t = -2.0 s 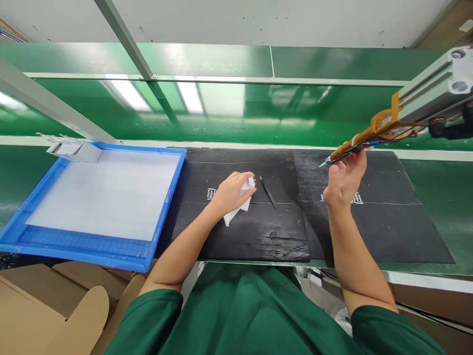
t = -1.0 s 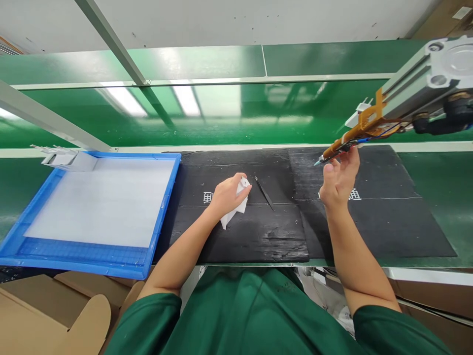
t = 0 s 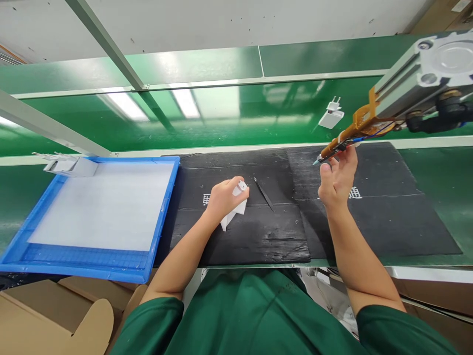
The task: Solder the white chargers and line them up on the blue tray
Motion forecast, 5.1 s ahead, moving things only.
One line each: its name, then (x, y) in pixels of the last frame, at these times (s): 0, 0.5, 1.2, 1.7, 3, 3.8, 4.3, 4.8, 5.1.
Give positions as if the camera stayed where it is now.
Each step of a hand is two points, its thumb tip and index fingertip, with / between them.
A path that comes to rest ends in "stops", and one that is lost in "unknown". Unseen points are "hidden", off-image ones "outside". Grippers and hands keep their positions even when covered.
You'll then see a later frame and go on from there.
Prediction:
white plug charger: (239, 188) (240, 189) (244, 190) (226, 176) (189, 170) stops
white plug charger: (331, 116) (331, 116) (331, 116) (331, 116) (269, 126) (257, 199) (248, 200) (254, 196) (251, 199)
orange and silver pneumatic dispenser gun: (375, 110) (374, 112) (373, 112) (371, 110) (350, 126) (356, 119) (346, 131) (362, 156) (360, 150)
left hand: (245, 188)/(243, 183) (242, 191)/(244, 186) (249, 194)/(243, 183) (233, 179)/(222, 171) (253, 137)/(247, 128) (269, 201)/(257, 173) (248, 189)/(258, 183) (266, 199)/(261, 185) (262, 203)/(261, 188)
right hand: (321, 168)/(344, 143) (321, 169)/(345, 143) (321, 168)/(346, 142) (322, 167)/(347, 142) (320, 167)/(341, 145) (308, 171)/(314, 144) (293, 186)/(291, 152) (285, 207)/(279, 162) (287, 204)/(283, 159)

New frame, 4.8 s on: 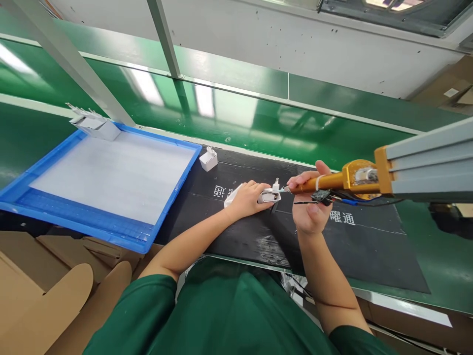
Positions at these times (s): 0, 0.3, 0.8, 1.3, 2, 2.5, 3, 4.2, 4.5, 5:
white plug charger: (269, 195) (266, 197) (267, 198) (269, 198) (266, 193) (267, 194) (267, 196) (259, 184) (257, 187) (260, 191)
orange and silver pneumatic dispenser gun: (384, 173) (384, 168) (384, 170) (395, 179) (401, 180) (406, 183) hidden (412, 184) (397, 161) (403, 156)
left hand: (272, 204)/(270, 190) (268, 206)/(269, 193) (270, 206)/(269, 182) (271, 210)/(269, 195) (271, 204)/(268, 187) (272, 205)/(269, 192) (277, 207)/(273, 194) (267, 193)/(264, 182) (265, 188)/(260, 186) (267, 193)/(262, 190)
right hand: (309, 204)/(308, 167) (310, 202)/(315, 164) (310, 200)/(318, 167) (309, 211)/(317, 175) (295, 203)/(313, 175) (287, 211)/(305, 174) unknown

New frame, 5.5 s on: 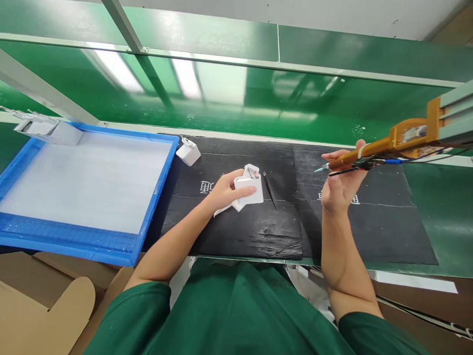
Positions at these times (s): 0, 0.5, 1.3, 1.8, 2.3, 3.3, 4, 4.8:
white plug charger: (188, 152) (188, 152) (188, 152) (188, 152) (186, 152) (157, 152) (105, 142) (67, 136)
white plug charger: (249, 188) (248, 181) (252, 185) (254, 186) (212, 159) (169, 161) (117, 145) (82, 138)
orange and silver pneumatic dispenser gun: (434, 123) (428, 125) (415, 126) (409, 126) (405, 127) (380, 140) (347, 157) (346, 160)
left hand: (256, 190)/(253, 183) (257, 185)/(252, 180) (259, 189)/(257, 177) (258, 191)/(257, 170) (220, 160)/(215, 148) (166, 149)/(146, 129) (133, 151)/(89, 122) (103, 143)/(54, 147)
right hand: (332, 176)/(347, 153) (325, 176)/(348, 152) (324, 175)/(353, 149) (323, 174)/(342, 155) (324, 173)/(345, 153) (323, 173)/(353, 154) (313, 177)/(350, 160) unknown

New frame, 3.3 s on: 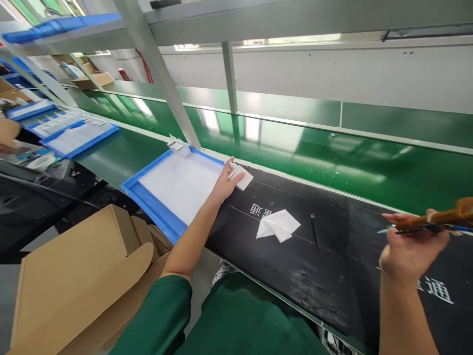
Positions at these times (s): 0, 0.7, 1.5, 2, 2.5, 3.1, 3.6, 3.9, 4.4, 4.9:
white plug charger: (234, 172) (204, 159) (187, 152) (184, 150) (184, 150) (183, 150) (183, 150) hidden hidden hidden
white plug charger: (243, 178) (210, 162) (193, 154) (190, 152) (190, 152) (189, 153) (189, 153) hidden hidden hidden
orange and silver pneumatic dispenser gun: (462, 213) (415, 223) (413, 223) (411, 224) (448, 218) (472, 201) (468, 199) (464, 198) (458, 179) outside
left hand: (242, 171)/(232, 156) (214, 167)/(201, 146) (200, 159)/(177, 156) (196, 158)/(184, 159) unknown
right hand: (382, 227)/(423, 218) (368, 229)/(421, 226) unknown

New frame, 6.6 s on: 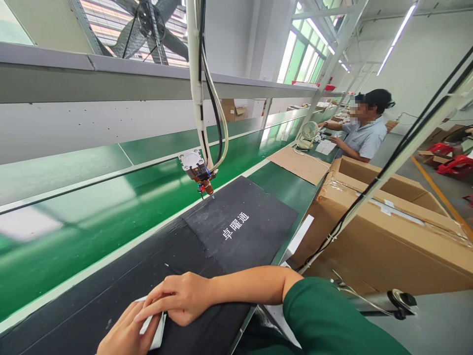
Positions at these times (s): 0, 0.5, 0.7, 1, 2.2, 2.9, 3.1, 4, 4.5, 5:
left hand: (152, 311)/(157, 308) (152, 309)/(153, 306) (154, 310)/(154, 305) (153, 309)/(153, 307) (152, 309)/(155, 303) (151, 308)/(152, 303) (153, 306)/(154, 302) (167, 301)/(164, 300) (164, 301)/(162, 302) (154, 304)/(157, 302)

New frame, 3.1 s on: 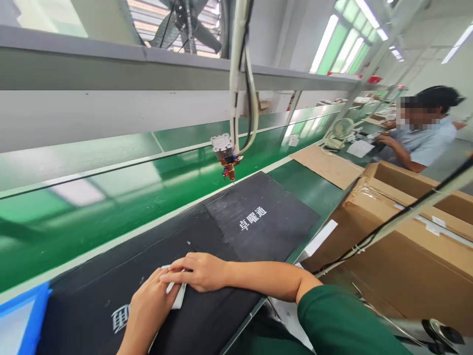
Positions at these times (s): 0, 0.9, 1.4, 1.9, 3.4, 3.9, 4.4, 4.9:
left hand: (176, 275)/(177, 272) (187, 273)/(185, 272) (185, 273)/(183, 274) (177, 273)/(179, 273) stops

